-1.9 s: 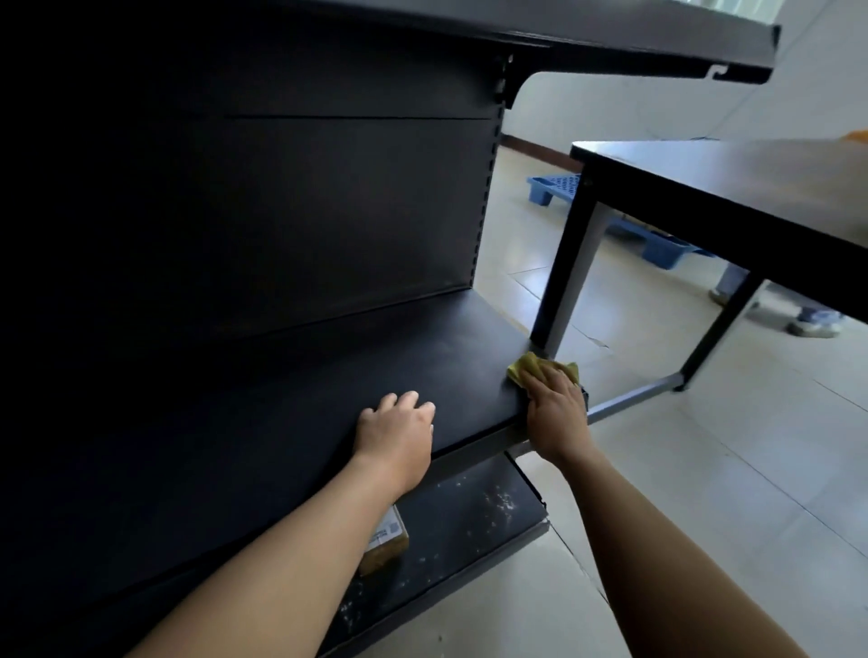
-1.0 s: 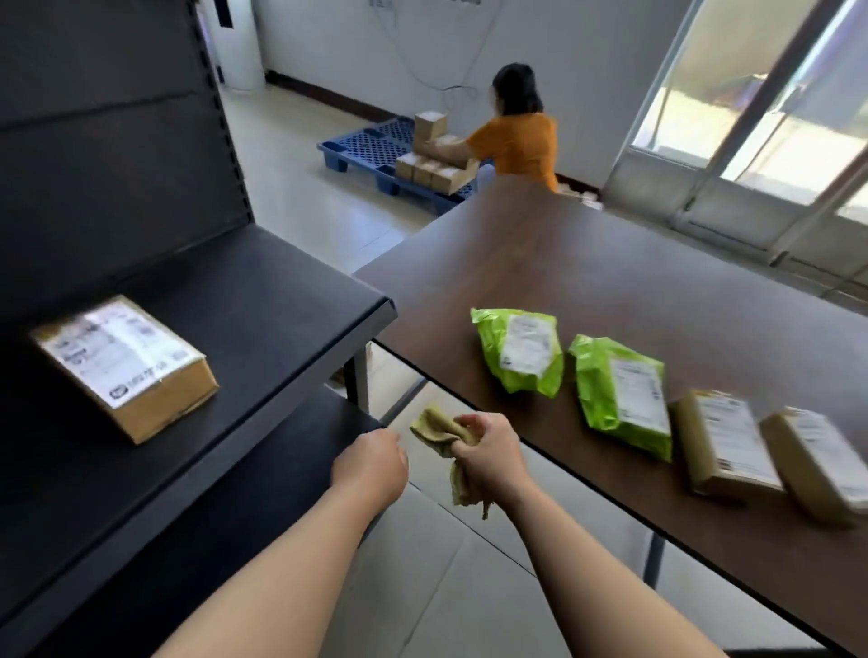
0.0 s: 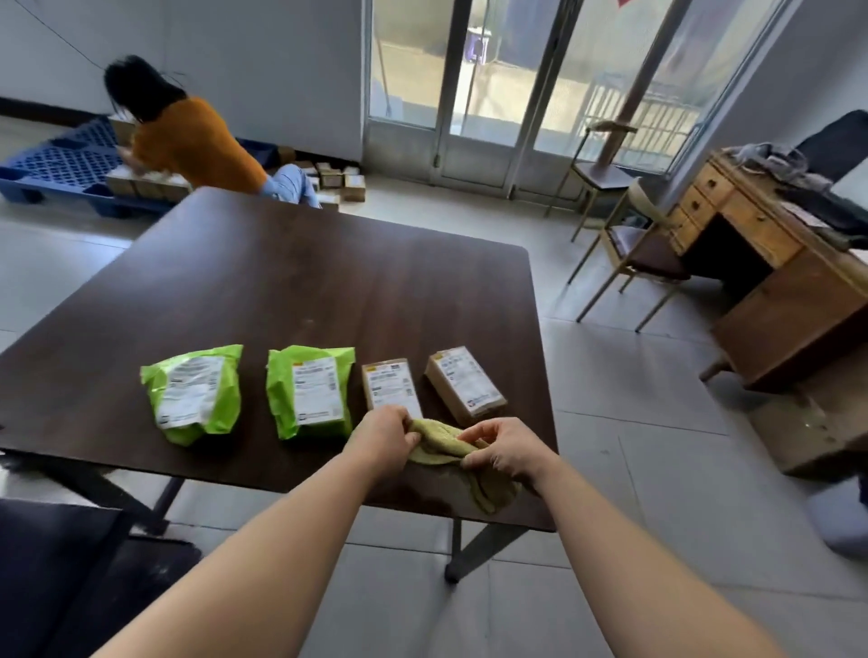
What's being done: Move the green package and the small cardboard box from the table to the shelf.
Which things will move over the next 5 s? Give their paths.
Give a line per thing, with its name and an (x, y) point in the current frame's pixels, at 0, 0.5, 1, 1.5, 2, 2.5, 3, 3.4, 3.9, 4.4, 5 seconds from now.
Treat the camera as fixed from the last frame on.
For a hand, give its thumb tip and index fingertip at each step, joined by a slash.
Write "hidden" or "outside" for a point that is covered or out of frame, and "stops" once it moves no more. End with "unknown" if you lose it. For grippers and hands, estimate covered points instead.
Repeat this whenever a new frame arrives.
yellow-green rag: (454, 450) (483, 456) (458, 440) (458, 440) (458, 440) (458, 440) (458, 440) (458, 440) hidden hidden hidden
green plastic package: (194, 393) (194, 393) (194, 393) (194, 393) (204, 396) (214, 391) (219, 404) (207, 410) (163, 429) outside hidden
green plastic package: (311, 391) (311, 391) (311, 391) (311, 391) (311, 391) (311, 391) (319, 387) (318, 381) (292, 366) (144, 471) outside
left hand: (417, 431)/(408, 433) (448, 438)/(438, 428) (300, 400)/(288, 394) (155, 411)/(141, 420) (179, 401)/(172, 411) (200, 389)/(179, 396) (199, 402)/(173, 396) (183, 407)/(152, 392) (131, 430)/(80, 420) outside unknown
right hand: (463, 470)/(459, 446) (499, 436)/(488, 425) (379, 385)/(369, 375) (245, 387)/(258, 380) (224, 398)/(243, 389) (245, 389)/(254, 379) (292, 412)/(310, 372) (304, 404)/(311, 368) (288, 397)/(282, 353) (166, 517)/(125, 463) outside

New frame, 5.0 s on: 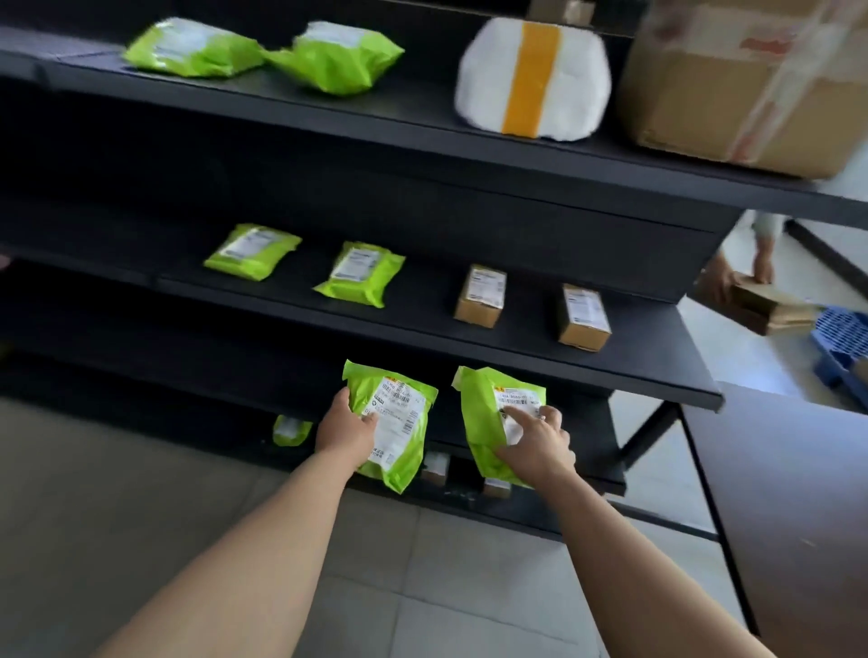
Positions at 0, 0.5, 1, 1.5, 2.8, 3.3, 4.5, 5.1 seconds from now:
green plastic package: (391, 423) (211, 411) (221, 399) (246, 388) (287, 370) (286, 370) (281, 363) (281, 363)
green plastic package: (500, 421) (330, 399) (317, 391) (331, 388) (355, 381) stops
left hand: (370, 411)/(345, 385) (166, 396)/(155, 376) (183, 381)/(178, 368) (213, 377)/(220, 365) (258, 366)/(261, 360) (257, 364)/(252, 358) (366, 379)/(367, 386) outside
right hand: (496, 448)/(502, 405) (306, 418)/(323, 381) (294, 401)/(311, 373) (312, 394)/(327, 373) (335, 389)/(346, 373) (330, 386)/(346, 371) (410, 461)/(448, 450) outside

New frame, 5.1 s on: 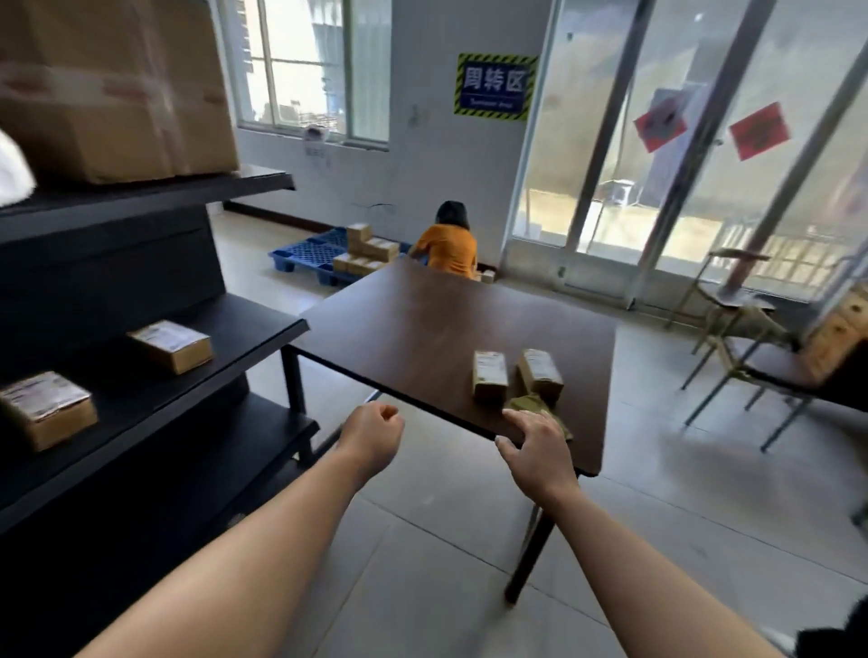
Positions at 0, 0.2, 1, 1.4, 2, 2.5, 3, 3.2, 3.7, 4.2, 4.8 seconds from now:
small cardboard box: (490, 376) (490, 376) (490, 376) (490, 376) (492, 371) (488, 375) (453, 360) (428, 358) (326, 404) (210, 504) (157, 535)
small cardboard box: (540, 376) (540, 376) (540, 376) (540, 376) (544, 373) (542, 379) (511, 354) (486, 347) (389, 366) (294, 424) (243, 451)
left hand: (397, 417)/(398, 424) (455, 406)/(461, 411) (490, 350)/(488, 354) (491, 352)/(486, 353) (522, 376)/(501, 358) (513, 380)/(494, 356) (480, 361)/(456, 340) (457, 358)/(430, 338) (365, 397)/(323, 382) (256, 485)/(197, 482) (196, 511)/(141, 517)
right hand: (497, 435)/(503, 409) (550, 431)/(555, 410) (553, 369)/(559, 361) (550, 363)/(556, 359) (553, 365)/(558, 358) (534, 379)/(543, 359) (510, 358)/(512, 338) (487, 352)/(485, 332) (397, 377)/(387, 352) (301, 439)/(285, 410) (246, 466)/(232, 445)

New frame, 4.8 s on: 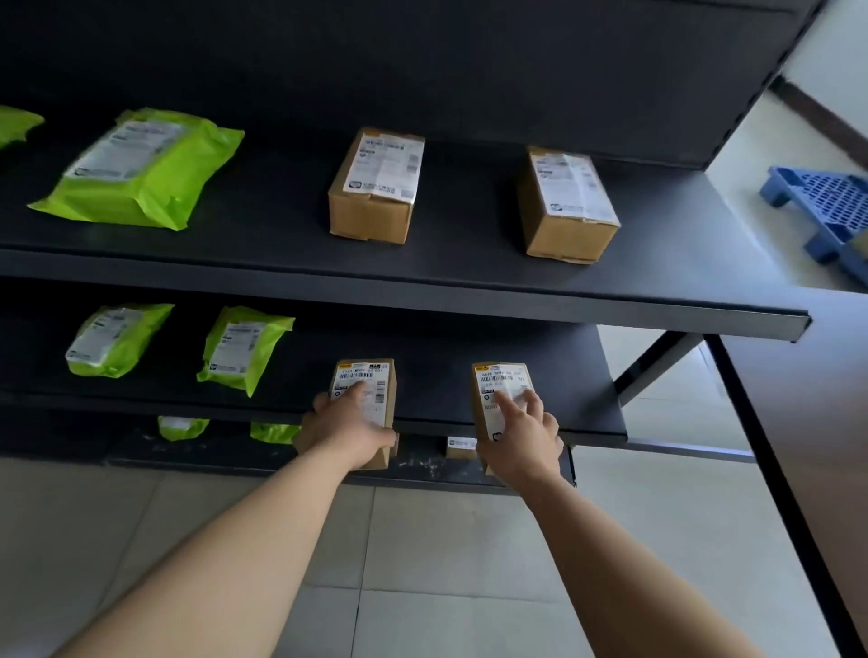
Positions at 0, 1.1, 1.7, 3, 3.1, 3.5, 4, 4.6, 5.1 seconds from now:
small cardboard box: (362, 403) (381, 354) stops
small cardboard box: (503, 403) (475, 359) (473, 360) stops
left hand: (392, 430)/(360, 376) (399, 379)/(379, 342) (398, 391)/(379, 355) (222, 456)/(213, 473) (187, 469)/(182, 483) (58, 499)/(56, 512) (104, 465)/(109, 460) (168, 430)/(155, 413) (175, 424)/(170, 420)
right hand: (480, 438)/(494, 390) (454, 385)/(470, 353) (453, 388)/(458, 364) (301, 440)/(302, 425) (271, 451)/(273, 436) (167, 484)/(176, 469) (177, 469)/(185, 455) (208, 419)/(210, 405) (212, 432)/(206, 423)

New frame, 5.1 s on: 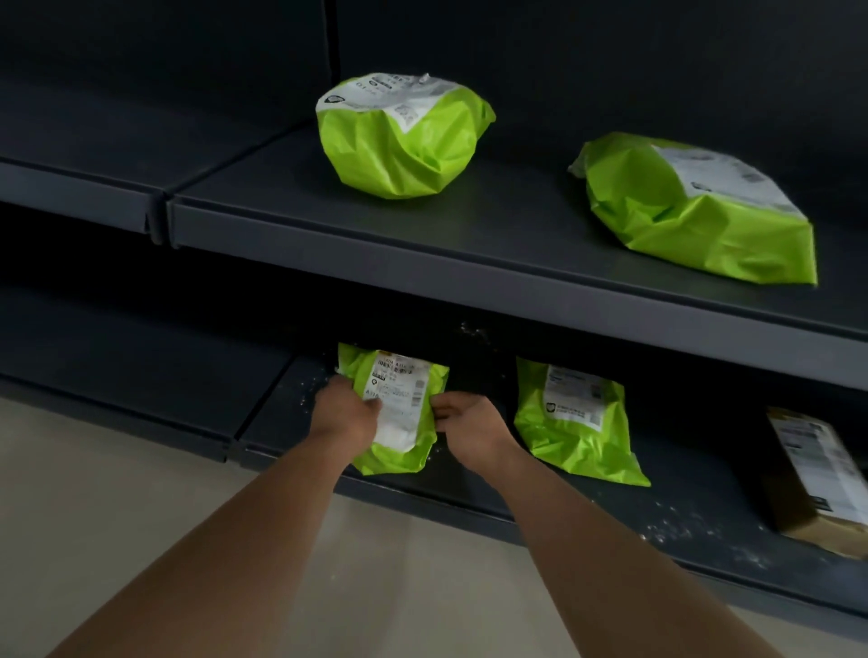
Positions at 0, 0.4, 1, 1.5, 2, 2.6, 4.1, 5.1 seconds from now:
green plastic package: (393, 410) (421, 412) (440, 446) (614, 577) hidden hidden hidden hidden
green plastic package: (578, 421) (575, 416) (605, 464) outside hidden hidden hidden hidden
left hand: (375, 399)/(359, 392) (400, 394)/(387, 393) (420, 423)/(404, 419) (572, 501)/(526, 486) unknown
right hand: (445, 428)/(426, 410) (549, 422)/(581, 379) (613, 476)/(619, 436) outside unknown

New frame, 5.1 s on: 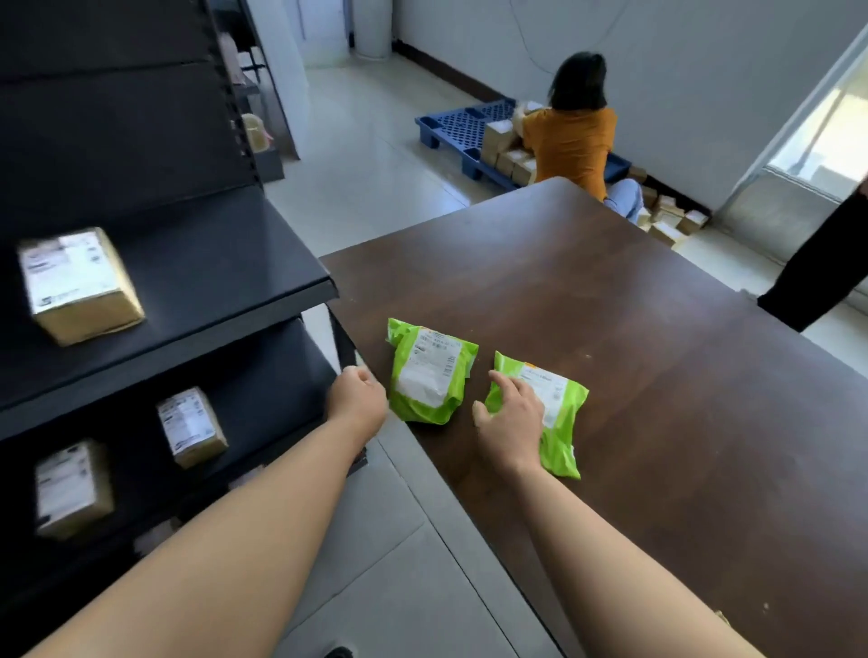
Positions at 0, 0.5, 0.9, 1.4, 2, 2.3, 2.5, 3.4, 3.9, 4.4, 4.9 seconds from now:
small cardboard box: (156, 539) (156, 539) (156, 539) (156, 539) (150, 531) (152, 524) (160, 528) (166, 520) (176, 539) (200, 561) (229, 467)
small cardboard box: (247, 484) (247, 484) (247, 484) (247, 484) (243, 476) (245, 465) (236, 471) (238, 462) (240, 490) (274, 513) (333, 436)
left hand: (368, 381)/(366, 373) (209, 510)/(227, 514) (131, 584)/(146, 588) (161, 570)/(149, 563) (181, 534)/(144, 528) (183, 531)/(144, 521) (188, 537)/(150, 526) (191, 530)/(156, 519) (200, 549)/(166, 537) (221, 582)/(189, 557) (257, 502)/(214, 455)
right hand: (477, 402)/(491, 371) (315, 464)/(313, 449) (240, 514)/(238, 508) (232, 527)/(229, 524) (226, 502)/(235, 477) (228, 502)/(232, 475) (232, 499)/(235, 479) (204, 498)/(230, 480) (225, 525)/(244, 503) (253, 563)/(271, 530) (294, 500)/(328, 465)

